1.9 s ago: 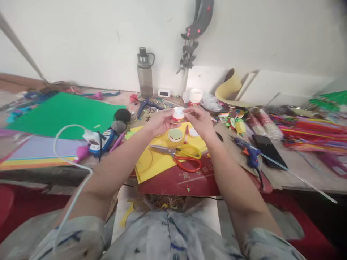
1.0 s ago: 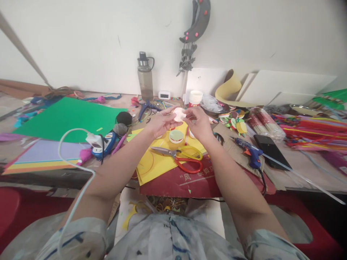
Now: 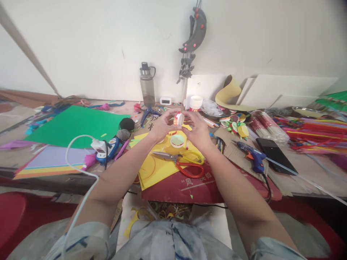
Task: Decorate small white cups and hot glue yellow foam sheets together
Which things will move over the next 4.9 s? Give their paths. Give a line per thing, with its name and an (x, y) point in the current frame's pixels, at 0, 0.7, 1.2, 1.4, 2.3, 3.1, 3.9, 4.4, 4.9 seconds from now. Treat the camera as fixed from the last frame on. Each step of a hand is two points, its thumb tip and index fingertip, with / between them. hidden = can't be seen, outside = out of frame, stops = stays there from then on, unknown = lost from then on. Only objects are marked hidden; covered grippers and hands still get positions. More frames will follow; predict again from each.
left hand: (183, 129)/(180, 112) (182, 125)/(179, 113) (183, 121)/(178, 115) (182, 120)/(179, 114) (182, 123)/(181, 110) (181, 121)/(184, 109) (181, 119)/(186, 113) (181, 120)/(183, 107) (179, 118)/(182, 107)
right hand: (178, 126)/(180, 114) (179, 125)/(180, 114) (186, 120)/(182, 115) (184, 121)/(182, 114) (181, 123)/(182, 110) (179, 123)/(182, 112) (180, 122)/(184, 111) (180, 121)/(184, 110) (183, 120)/(186, 109)

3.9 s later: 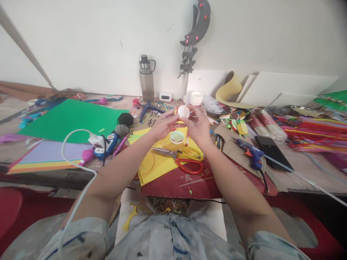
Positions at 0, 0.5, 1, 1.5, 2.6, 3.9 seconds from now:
white paper cup bottom: (184, 112) (184, 112) (186, 111) (185, 114) (182, 113) (155, 98)
red cup piece with yellow foam: (177, 112) (178, 113) (178, 112) (171, 122) (166, 126) (166, 126)
scissors with red and yellow handles: (177, 155) (177, 155) (177, 155) (177, 155) (177, 155) (187, 150)
left hand: (182, 115)/(186, 109) (182, 116)/(183, 102) (180, 113)/(183, 103) (172, 117)/(174, 114) (174, 106)/(180, 113) (162, 107)/(153, 90)
right hand: (180, 117)/(184, 107) (181, 117)/(185, 106) (184, 116)/(186, 104) (183, 117)/(184, 110) (179, 120)/(185, 107) (187, 156)/(182, 146)

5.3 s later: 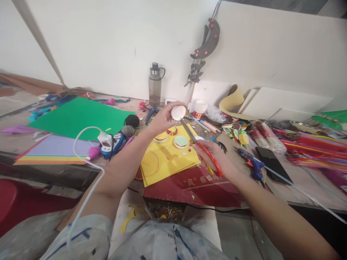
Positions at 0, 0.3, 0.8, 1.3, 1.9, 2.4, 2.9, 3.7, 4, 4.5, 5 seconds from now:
right hand: (193, 143)/(196, 152) (192, 145)/(196, 153) (191, 148)/(196, 153) (191, 149)/(194, 152) (188, 148)/(199, 154) (193, 144)/(194, 153) (190, 149)/(193, 153) (194, 147)/(194, 143) (196, 147)/(196, 143) (194, 146)/(196, 138) (200, 146)/(200, 139)

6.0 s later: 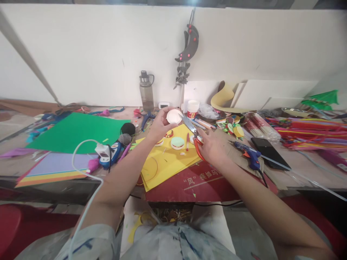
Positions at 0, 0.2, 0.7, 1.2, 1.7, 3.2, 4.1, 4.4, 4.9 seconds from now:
white paper cup bottom: (174, 117) (174, 117) (174, 117) (174, 117) (174, 117) (166, 111) (178, 122) (179, 121) (161, 108)
scissors with red and yellow handles: (196, 133) (195, 133) (196, 133) (196, 132) (197, 132) hidden (185, 158) stops
left hand: (180, 126)/(174, 110) (180, 126)/(173, 111) (181, 127)/(172, 112) (181, 127)/(171, 112) (180, 128)/(171, 112) (170, 118)/(168, 100) (174, 120)/(180, 118) (175, 120)/(180, 115) (165, 112)/(158, 97)

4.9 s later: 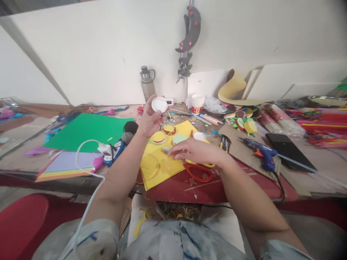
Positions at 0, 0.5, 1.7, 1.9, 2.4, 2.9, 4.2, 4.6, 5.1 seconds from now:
white paper cup bottom: (159, 105) (152, 102) (139, 104) (149, 107) (154, 110) (157, 111) (161, 117) stops
scissors with red and yellow handles: (185, 158) (184, 158) (176, 134) (172, 135) (179, 133) stops
left hand: (163, 110)/(157, 93) (143, 98)/(155, 95) (127, 97)/(145, 103) (138, 97)/(152, 103) (148, 99)/(158, 108) (152, 101)/(159, 111) (154, 107)/(164, 116) (155, 109)/(165, 118) (156, 109)/(164, 118)
right hand: (175, 156)/(170, 159) (189, 165)/(184, 154) (177, 146)/(168, 134) (178, 143)/(168, 130) (182, 137)/(176, 129) (183, 137)/(179, 129) (183, 138)/(180, 131) stops

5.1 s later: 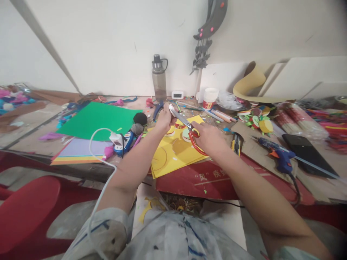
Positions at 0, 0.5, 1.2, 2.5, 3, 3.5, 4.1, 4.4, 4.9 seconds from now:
white paper cup bottom: (173, 110) (173, 110) (172, 93) (174, 95) (176, 96) (176, 96) (176, 96) (176, 96) (170, 94)
scissors with red and yellow handles: (191, 128) (192, 128) (196, 122) (198, 121) (198, 120) (199, 119) stops
left hand: (168, 100)/(176, 110) (168, 101)/(176, 110) (172, 102)/(168, 85) (174, 108)/(169, 86) (177, 109)/(170, 87) (178, 108)/(171, 89) (178, 107)/(172, 88) (176, 105)/(173, 88) (168, 99)/(170, 84)
right hand: (197, 133)/(192, 126) (199, 133)/(193, 126) (195, 127)/(193, 120) (200, 126)/(194, 120) (201, 124)/(196, 118) (203, 123)/(199, 114) (205, 124)/(200, 115) (204, 123)/(200, 117) (198, 122)/(194, 117)

